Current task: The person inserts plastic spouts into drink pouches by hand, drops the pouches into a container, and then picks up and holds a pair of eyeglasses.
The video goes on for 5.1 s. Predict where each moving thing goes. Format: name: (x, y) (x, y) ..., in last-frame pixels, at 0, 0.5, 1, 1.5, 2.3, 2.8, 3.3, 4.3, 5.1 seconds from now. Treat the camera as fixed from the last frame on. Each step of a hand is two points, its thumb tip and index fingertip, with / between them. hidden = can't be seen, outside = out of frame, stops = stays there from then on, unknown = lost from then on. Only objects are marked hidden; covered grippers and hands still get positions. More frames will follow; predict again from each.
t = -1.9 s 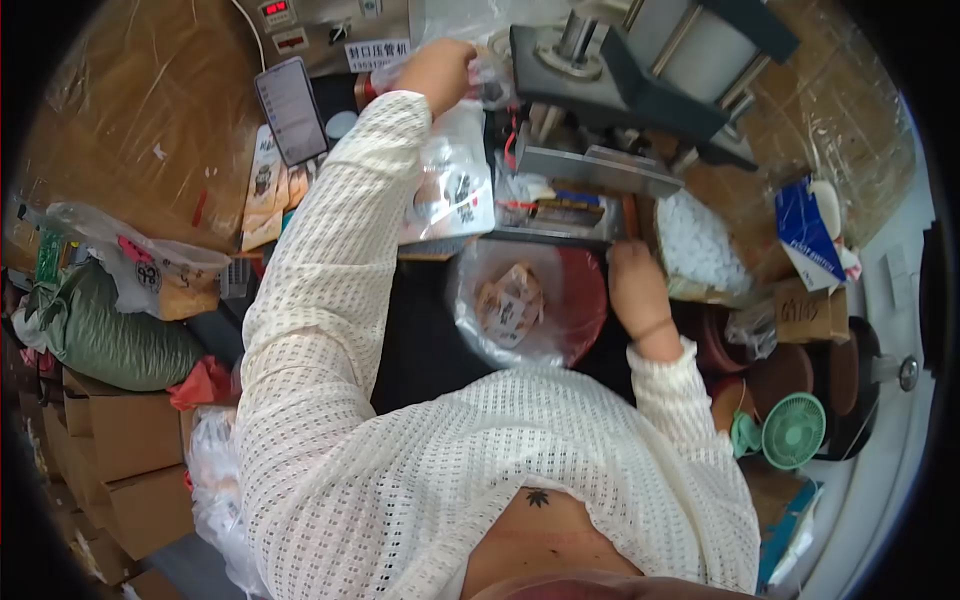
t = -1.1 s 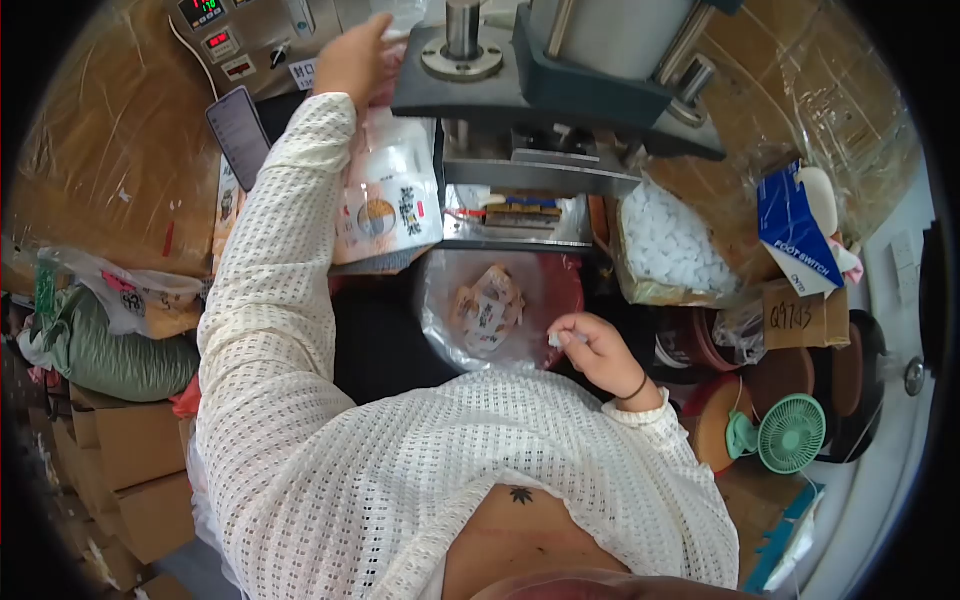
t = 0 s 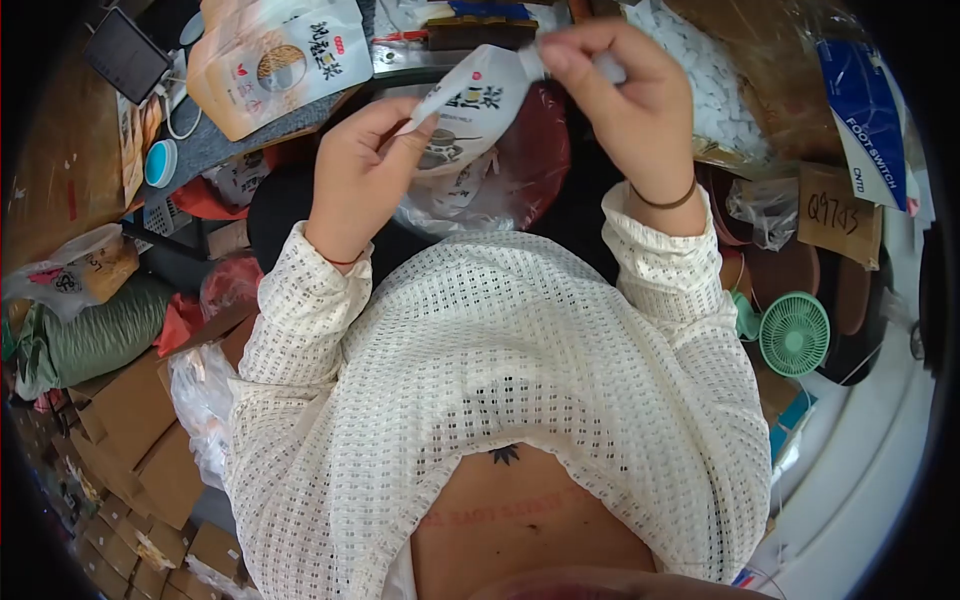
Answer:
white and orange drink pouch: (465, 117) (493, 136) (532, 180) (488, 99) hidden hidden hidden hidden hidden
white and orange drink pouch: (281, 67) (281, 67) (281, 67) (281, 67) (495, 140) (489, 96) (485, 97) hidden hidden
white and orange drink pouch: hidden hidden hidden hidden (280, 68) (280, 68) (327, 110) (495, 131) (468, 88)
white and orange drink pouch: hidden hidden hidden hidden hidden hidden (280, 62) (280, 62) (263, 115)
white plastic spout: (533, 61) (566, 74) (558, 84) hidden hidden hidden hidden hidden hidden
white plastic spout: hidden hidden hidden hidden hidden (692, 88) (674, 86) (499, 33) hidden
white plastic spout: hidden hidden hidden hidden hidden hidden hidden (657, 72) (531, 119)
left hand: (429, 120)/(436, 118) (477, 147)/(479, 145) (521, 182)/(537, 174) (450, 77)/(441, 60) (482, 156)/(492, 149) (484, 86)/(504, 80) (331, 122)/(345, 78) (497, 131)/(517, 120) (326, 122)/(329, 65)
right hand: (551, 61)/(546, 56) (584, 63)/(581, 64) (625, 51)/(620, 51) (685, 58)/(696, 48) (532, 68)/(525, 59) (687, 85)/(676, 58) (681, 84)/(649, 60) (635, 79)/(633, 50) (536, 114)/(529, 108)

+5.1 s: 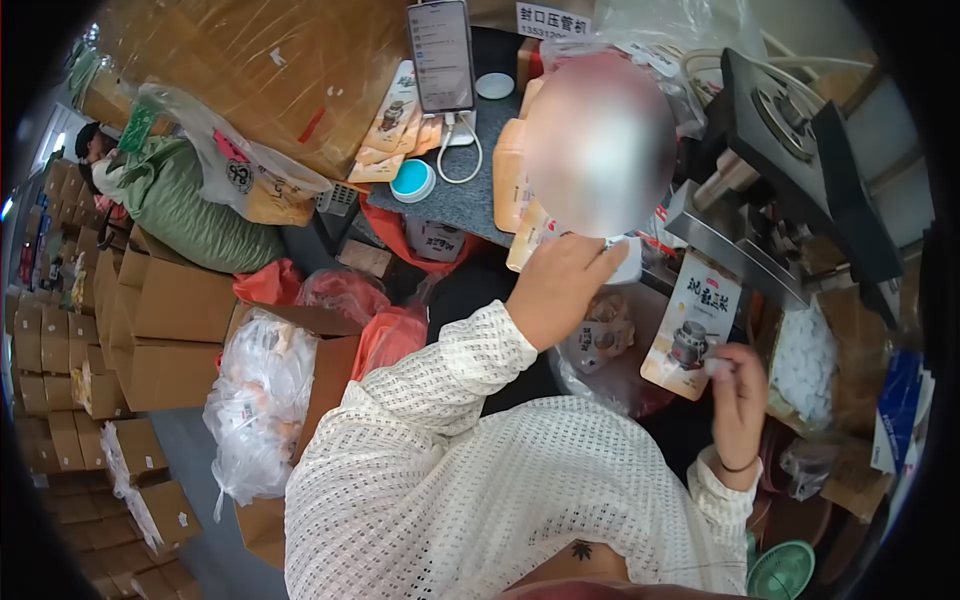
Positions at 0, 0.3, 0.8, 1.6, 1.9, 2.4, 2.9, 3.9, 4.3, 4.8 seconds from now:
white and orange drink pouch: (570, 252) (592, 267) (693, 397) (700, 337) (700, 337) hidden hidden hidden hidden hidden
white and orange drink pouch: hidden (554, 190) (554, 190) (569, 197) (620, 284) (670, 367) (685, 396) (718, 353) (718, 353) hidden
white and orange drink pouch: hidden hidden hidden hidden (606, 260) hidden hidden hidden hidden (619, 419)
white plastic spout: hidden hidden hidden (765, 375) (716, 367) (743, 343) (737, 359) hidden hidden hidden
left hand: (591, 282)/(620, 246) (584, 268)/(595, 245) (686, 384)/(688, 385) (619, 245)/(619, 204) (624, 302)/(629, 289) (679, 371)/(675, 373) (698, 396)/(696, 399) (621, 363)/(640, 344) (617, 334)/(622, 320) (604, 421)/(603, 419)
right hand: (720, 366)/(717, 359) (742, 368)/(737, 363) (734, 365)/(735, 348) (763, 377)/(765, 360) (726, 365)/(723, 355) (748, 348)/(753, 332) (744, 354)/(740, 342) (782, 368)/(792, 364) (787, 368)/(799, 360) (797, 365)/(810, 360)

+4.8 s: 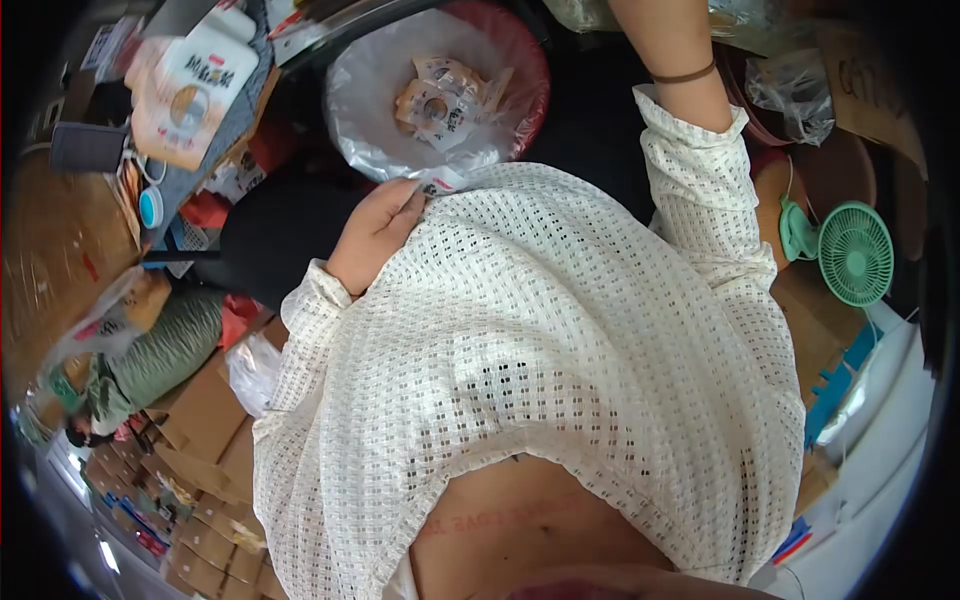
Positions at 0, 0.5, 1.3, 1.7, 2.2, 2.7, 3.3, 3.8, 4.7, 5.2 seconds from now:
white and orange drink pouch: (435, 184) (372, 130) (425, 109) (336, 44) (329, 45) hidden hidden hidden hidden hidden
white and orange drink pouch: (195, 99) (195, 99) (195, 99) (195, 99) (262, 86) (363, 107) (359, 48) (314, 62) hidden hidden
white and orange drink pouch: hidden hidden hidden hidden (182, 112) (182, 112) (182, 112) (279, 99) (400, 104) (342, 53)
white plastic spout: hidden (341, 61) (434, 3) hidden hidden hidden hidden hidden hidden hidden
white plastic spout: hidden hidden outside (423, 25) (389, 28) hidden hidden hidden hidden hidden
white plastic spout: hidden hidden hidden hidden hidden hidden (423, 10) (336, 79) outside hidden
left hand: (423, 201)/(432, 195) (385, 150)/(397, 137) (438, 122)/(467, 109) (335, 22)/(364, 11) (249, 121)/(245, 98) (368, 108)/(399, 104) (316, 45)/(314, 34) (281, 111)/(288, 92) (412, 76)/(455, 74) (341, 33)/(370, 15)
right hand: outside (356, 55)/(353, 58) outside (399, 61)/(398, 28) (394, 19)/(384, 12) (317, 2)/(313, 7) (439, 15)/outside (338, 57)/(334, 50) (434, 43)/outside outside

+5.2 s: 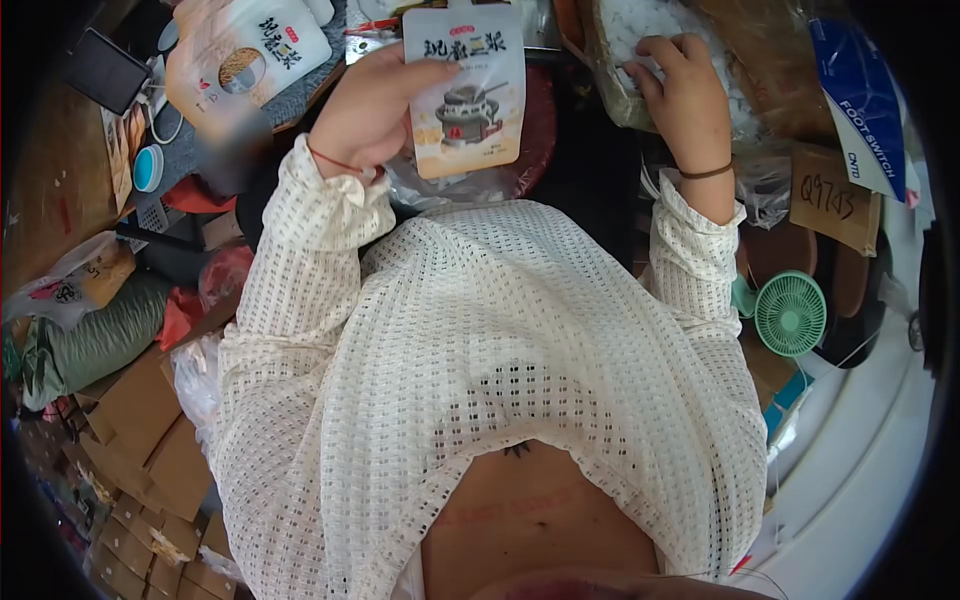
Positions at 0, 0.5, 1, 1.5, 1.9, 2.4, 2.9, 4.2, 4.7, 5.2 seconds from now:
white and orange drink pouch: (247, 66) (247, 66) (342, 84) (479, 127) (517, 167) (459, 83) (459, 86) hidden hidden hidden
white and orange drink pouch: hidden hidden (244, 76) (244, 76) (244, 76) (244, 76) (337, 87) (461, 83) (461, 83) hidden
white and orange drink pouch: hidden hidden hidden hidden hidden hidden (235, 70) (291, 86) (388, 101) (514, 174)
white plastic spout: hidden hidden (572, 77) (536, 57) (554, 67) hidden hidden hidden hidden hidden
left hand: (452, 66)/(473, 57) (396, 52)/(378, 35) (324, 113)/(334, 101) (460, 155)/(459, 148) (499, 183)/(516, 177) (432, 78)/(424, 60) (329, 112)/(334, 97) (314, 114)/(310, 71) (373, 123)/(378, 103) (505, 170)/(522, 165)
right hand: (634, 64)/(646, 48) (643, 59)/(662, 48) (584, 88)/(576, 70) (547, 49)/(538, 43) (591, 55)/(589, 30) (653, 54)/(652, 23) (641, 50)/(633, 43) (674, 53)/(675, 33) (646, 49)/(646, 35) (544, 83)/(531, 55)

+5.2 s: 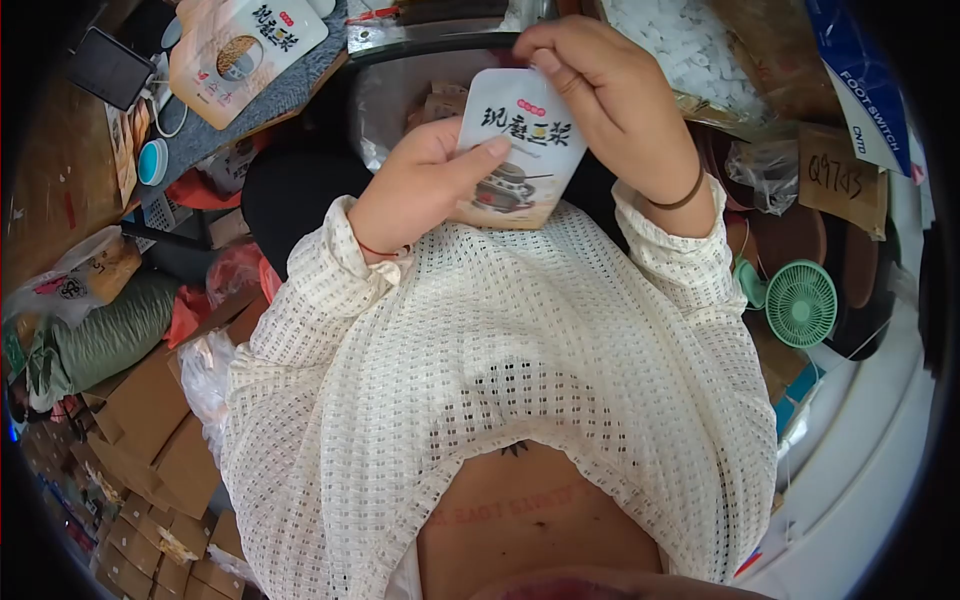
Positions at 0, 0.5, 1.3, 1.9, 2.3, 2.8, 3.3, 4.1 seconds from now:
white and orange drink pouch: (516, 150) (460, 66) (459, 54) hidden hidden hidden hidden hidden
white and orange drink pouch: (246, 57) (246, 57) (364, 77) (507, 127) (520, 150) (481, 99) (456, 55) hidden
white and orange drink pouch: hidden hidden (253, 57) (253, 57) (253, 57) (253, 57) (247, 49) (511, 127)
white plastic spout: hidden hidden hidden (563, 54) (522, 25) outside hidden hidden
left hand: (508, 147)/(525, 144) (453, 43)/(462, 35) (354, 93)/(360, 88) (489, 140)/(489, 126) (508, 145)/(518, 141) (475, 96)/(495, 82) (303, 61)/(267, 26) (490, 128)/(502, 113)
right hand: (543, 57)/(528, 31) (657, 45)/(661, 28) (685, 35)/(686, 21) (563, 57)/(544, 40) (542, 64)/(539, 51) (656, 49)/(677, 23) (670, 10)/outside (532, 48)/(532, 30)

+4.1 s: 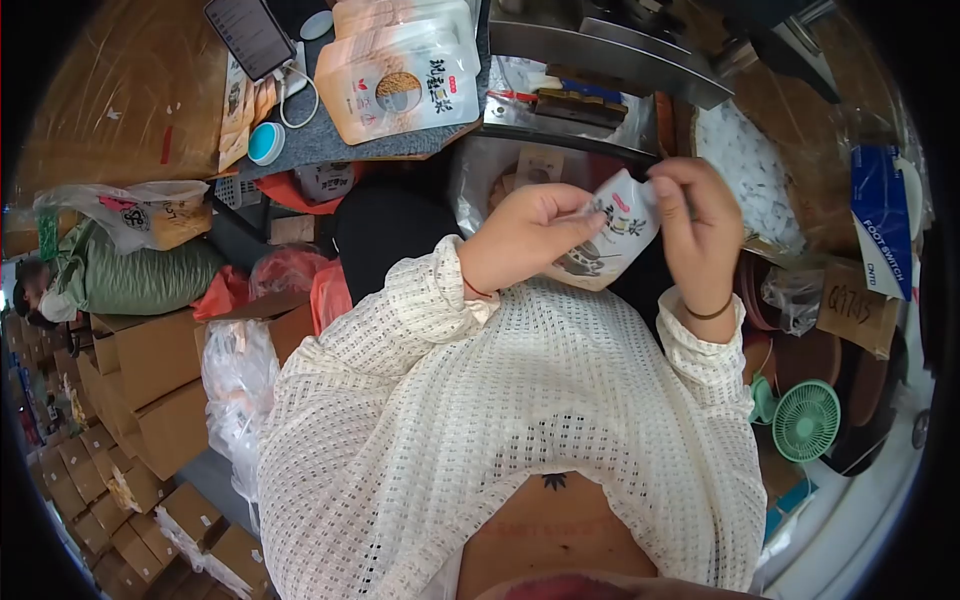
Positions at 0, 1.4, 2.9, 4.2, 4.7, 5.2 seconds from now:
white and orange drink pouch: (606, 232) (574, 167) hidden hidden hidden hidden
white and orange drink pouch: (398, 91) (398, 91) (572, 165) hidden hidden hidden
white and orange drink pouch: hidden hidden (451, 139) (599, 226) (606, 223) (578, 223)
left hand: (596, 232)/(605, 221) (564, 134)/(560, 121) (576, 154)/(586, 150) (579, 231)/(584, 228) (575, 240)/(579, 237) (576, 226)/(582, 225)
right hand: (648, 182)/(651, 168) (723, 170)/(732, 153) (711, 173)/(729, 144) (733, 166)/(746, 149) (727, 163)/(731, 154) (616, 203)/(619, 196)

